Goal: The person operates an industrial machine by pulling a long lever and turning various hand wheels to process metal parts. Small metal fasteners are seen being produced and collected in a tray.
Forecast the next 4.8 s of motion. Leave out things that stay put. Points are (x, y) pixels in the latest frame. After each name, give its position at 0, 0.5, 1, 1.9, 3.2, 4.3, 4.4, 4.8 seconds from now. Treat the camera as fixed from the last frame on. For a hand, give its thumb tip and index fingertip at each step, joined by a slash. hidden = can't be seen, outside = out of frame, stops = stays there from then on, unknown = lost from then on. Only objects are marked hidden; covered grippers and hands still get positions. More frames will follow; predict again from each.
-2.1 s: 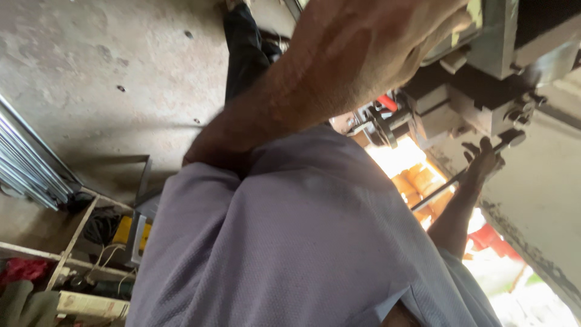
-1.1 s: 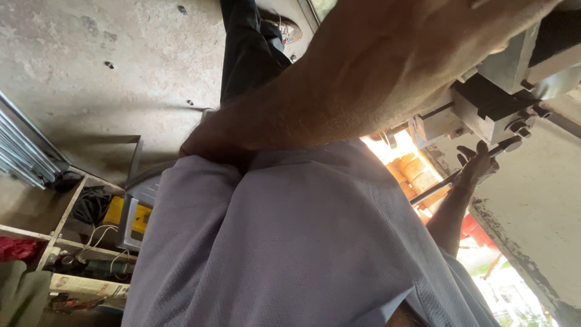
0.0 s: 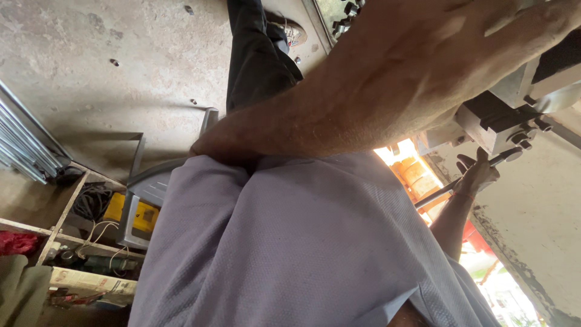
left hand: (471, 68)/(548, 13) (499, 49)/(560, 13) (477, 48)/(562, 9) (480, 49)/(565, 5) outside (483, 50)/(444, 23) (479, 58)/(446, 26) (480, 62)/(463, 17)
right hand: (482, 148)/(478, 152) (482, 148)/(476, 151) (483, 146)/(479, 150) (486, 147)/(482, 148) (538, 147)/(538, 147) (418, 45)/(420, 46) (419, 40)/(431, 35) (459, 8)/(471, 2)

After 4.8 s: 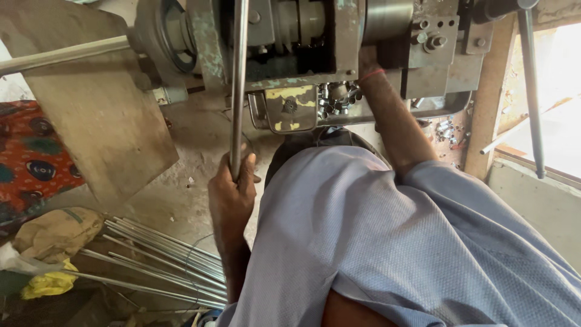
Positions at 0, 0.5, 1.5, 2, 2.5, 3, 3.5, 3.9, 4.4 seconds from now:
long shiny steel lever: (239, 82) (237, 78) (232, 71) (244, 96) (238, 110) (216, 98) (202, 79) (187, 55) (179, 55)
dark metal hand wheel: (397, 112) (397, 112) (397, 112) (396, 127) (404, 135) (415, 129) (422, 124) (420, 118) (421, 111)
left hand: (253, 158)/(245, 149) (246, 156)/(242, 145) (255, 163)/(241, 140) (254, 159)/(243, 148) (216, 181)/(214, 179) (169, 208)/(194, 194) (153, 201)/(150, 184) (124, 190)/(133, 177) (115, 182)/(118, 174)
right hand: (337, 38)/(339, 25) (334, 30)/(334, 17) (373, 172)/(373, 184) (384, 130)/(382, 129) (375, 142)/(371, 135) (383, 134)/(382, 131) (381, 131)/(381, 130) (380, 127)/(383, 128) (371, 124)/(375, 132)

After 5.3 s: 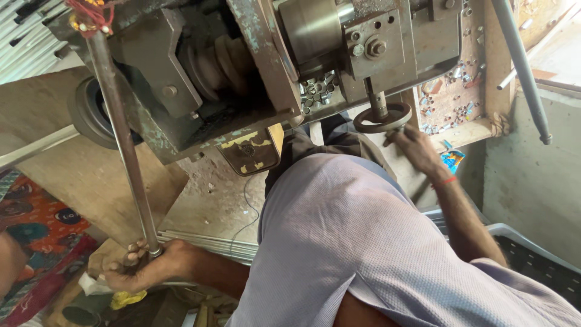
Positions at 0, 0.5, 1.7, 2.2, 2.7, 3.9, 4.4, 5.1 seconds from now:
left hand: (104, 275)/(116, 263) (107, 274)/(120, 262) (110, 274)/(118, 261) (107, 276)/(119, 264) (108, 272)/(123, 261) (125, 273)/(131, 260) (105, 273)/(119, 261) (105, 273)/(120, 263)
right hand: (392, 133)/(386, 137) (369, 121)/(366, 120) (427, 107)/(403, 131) (429, 104)/(409, 131) (429, 100)/(409, 127) (387, 118)/(385, 112) (392, 120)/(386, 117) (426, 103)/(401, 126)

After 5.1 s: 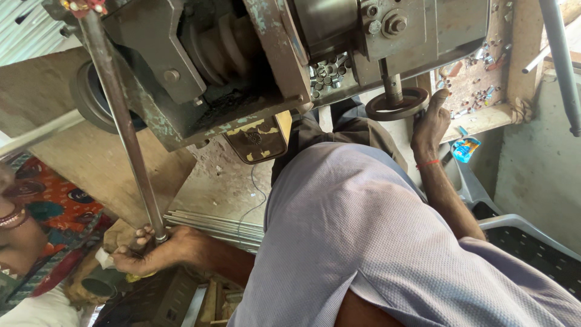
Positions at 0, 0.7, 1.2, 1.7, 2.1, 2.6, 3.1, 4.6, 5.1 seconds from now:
right hand: (446, 92)/(416, 116) (397, 108)/(392, 123) (382, 126)/(383, 127) (377, 122)/(378, 120) (378, 118)/(378, 117) (444, 91)/(417, 117) (435, 98)/(414, 123) (380, 116)/(380, 121) (442, 89)/(411, 106)

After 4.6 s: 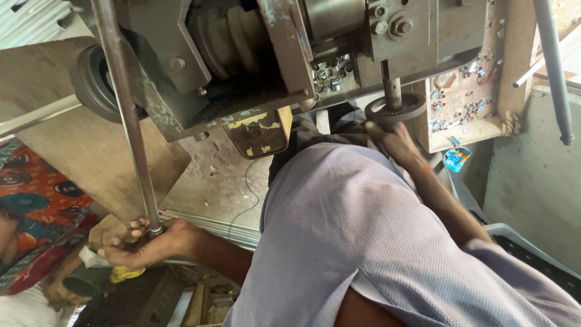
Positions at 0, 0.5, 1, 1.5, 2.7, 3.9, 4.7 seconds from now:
right hand: (380, 118)/(379, 123) (441, 93)/(410, 109) (419, 105)/(402, 122) (395, 128)/(388, 129) (442, 99)/(410, 103) (408, 114)/(399, 112) (400, 113)/(395, 105)

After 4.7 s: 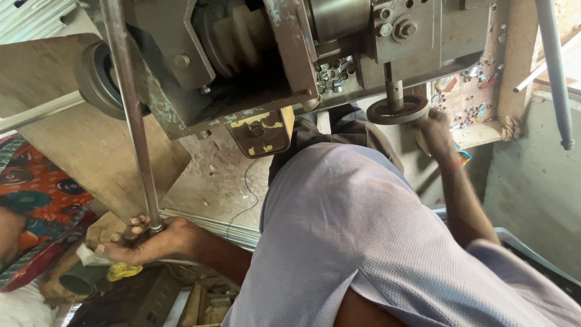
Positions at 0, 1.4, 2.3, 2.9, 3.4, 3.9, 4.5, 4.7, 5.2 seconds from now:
left hand: (104, 248)/(114, 236) (106, 250)/(117, 236) (105, 250)/(113, 236) (102, 250)/(115, 237) (102, 249)/(117, 234) (105, 250)/(118, 236) (117, 252)/(125, 237) (108, 251)/(113, 237) (103, 250)/(115, 237)
right hand: (401, 116)/(396, 108) (378, 119)/(377, 121) (376, 125)/(374, 123) (413, 108)/(395, 117) (443, 96)/(411, 115) (374, 117)/(375, 124) (391, 113)/(386, 104) (375, 125)/(377, 121) (385, 119)/(380, 127)

